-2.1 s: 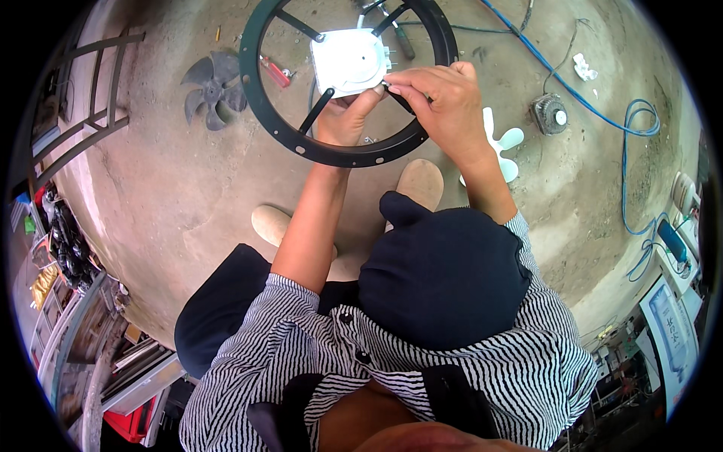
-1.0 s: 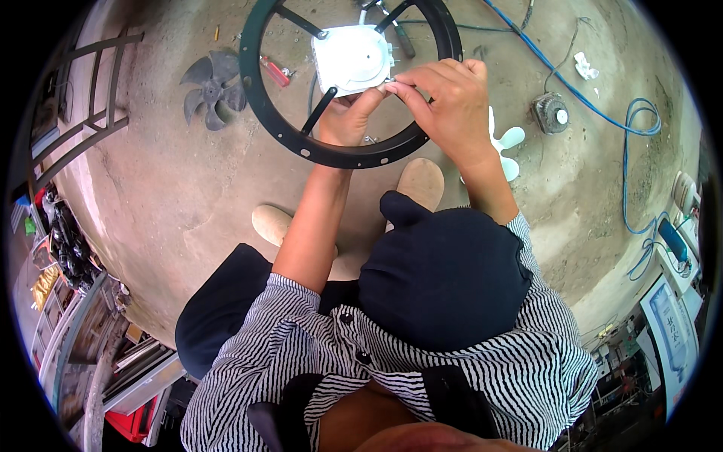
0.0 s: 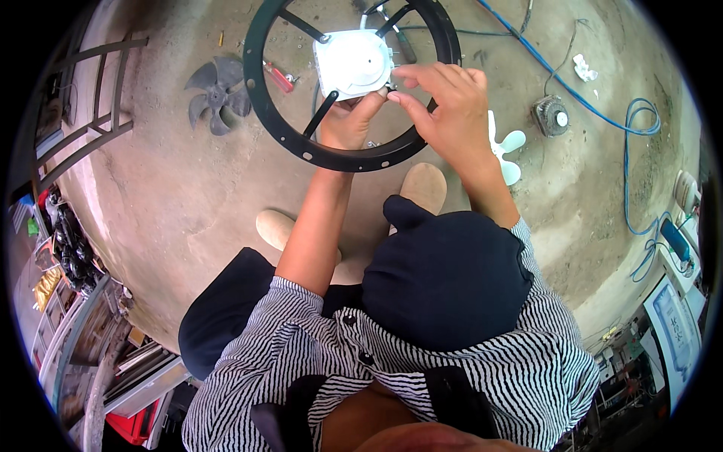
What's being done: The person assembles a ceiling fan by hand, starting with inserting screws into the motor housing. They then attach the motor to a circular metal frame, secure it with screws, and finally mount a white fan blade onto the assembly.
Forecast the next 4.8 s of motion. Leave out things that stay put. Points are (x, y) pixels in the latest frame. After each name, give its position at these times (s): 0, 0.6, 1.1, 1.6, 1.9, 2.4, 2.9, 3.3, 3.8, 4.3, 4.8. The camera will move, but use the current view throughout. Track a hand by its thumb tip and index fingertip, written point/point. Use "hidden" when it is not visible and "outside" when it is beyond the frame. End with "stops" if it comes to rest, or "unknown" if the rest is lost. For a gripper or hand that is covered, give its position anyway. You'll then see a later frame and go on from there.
right hand: (395, 92)/(404, 87) (397, 100)/(403, 93) stops

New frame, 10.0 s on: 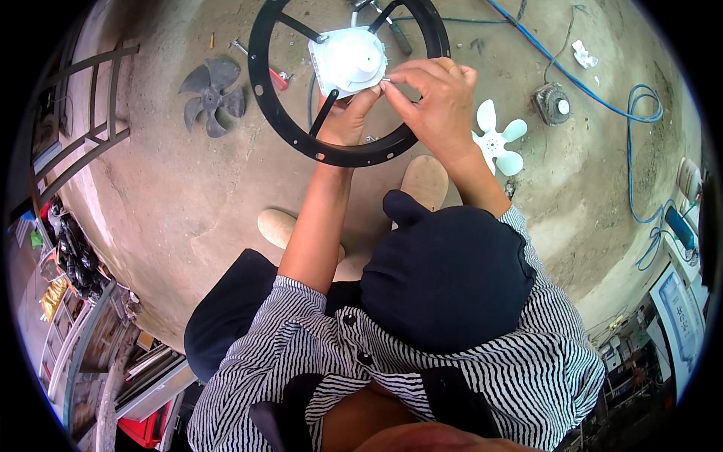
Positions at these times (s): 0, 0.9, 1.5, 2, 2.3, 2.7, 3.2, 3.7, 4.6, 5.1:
white motor with black ring frame: (348, 62) (347, 60) (351, 61) (293, 57) (272, 60) (285, 65) (327, 82) (338, 84) stops
small metal nut: (385, 80) (383, 78) (387, 79) (331, 68) (311, 71) (323, 85) hidden hidden hidden hidden
long metal bolt: hidden hidden hidden (374, 142) (378, 141) (402, 128) hidden hidden hidden hidden
left hand: (378, 86)/(363, 60) (375, 86)/(362, 59) (378, 86)/(365, 59) (319, 80)/(312, 54) (301, 83)/(293, 52) (303, 94)/(307, 54) (305, 102)/(327, 64) (316, 97)/(341, 65) (323, 97)/(347, 69) (324, 94)/(348, 71)
right hand: (392, 86)/(394, 79) (387, 84)/(390, 77) (391, 83)/(395, 79) (456, 68)/(468, 63) (377, 148)/(386, 142) (393, 128)/(397, 127) (396, 48)/(389, 38) (387, 56)/(381, 54) (389, 55)/(380, 58) (394, 66)/(377, 67)

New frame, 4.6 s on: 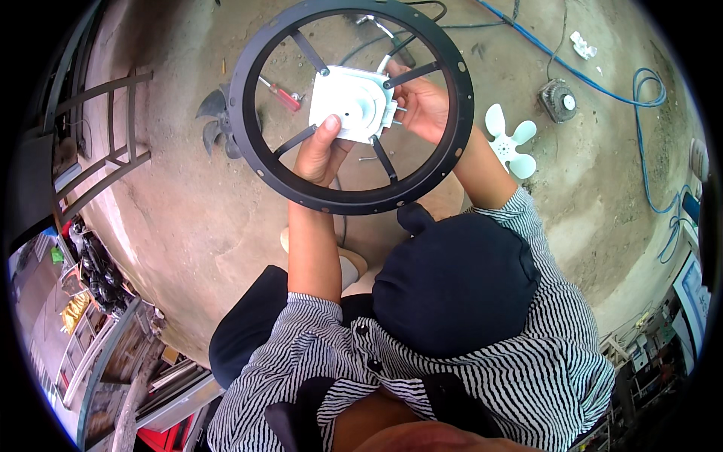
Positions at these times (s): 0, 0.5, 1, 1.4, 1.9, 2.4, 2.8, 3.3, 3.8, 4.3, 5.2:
white motor with black ring frame: (350, 105) (350, 105) (363, 107) (369, 105) (364, 110) (345, 107) (343, 102) (352, 103) (359, 105) stops
small metal nut: hidden hidden hidden hidden hidden hidden (399, 147) (418, 82) (396, 90) stops
left hand: (330, 117)/(353, 88) (332, 113)/(354, 89) (338, 97)/(364, 84) (356, 114)/(369, 94) (358, 116)/(371, 91) (337, 114)/(354, 88) (343, 107)/(350, 84) (355, 106)/(354, 83) (362, 112)/(362, 87) stops
right hand: (391, 70)/(383, 74) (397, 80)/(381, 83) (485, 64)/(399, 83) (453, 69)/(405, 93) (453, 62)/(410, 85) (396, 140)/(402, 136) (400, 148)/(402, 144) (421, 86)/(418, 65) (403, 95)/(398, 68) (403, 95)/(397, 85) (401, 97)/(403, 91)

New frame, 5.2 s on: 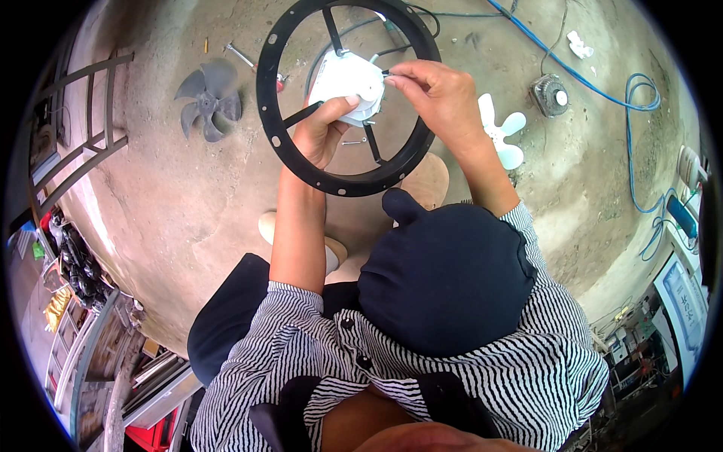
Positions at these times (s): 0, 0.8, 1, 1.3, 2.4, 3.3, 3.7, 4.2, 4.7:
right hand: (392, 80)/(395, 74) (399, 81)/(404, 73) (395, 85)/(401, 73) (396, 91)/(402, 77) (396, 82)/(389, 61) (399, 78)/(399, 75) (431, 49)/(436, 52) (407, 80)/(404, 67) (400, 80)/(403, 73)

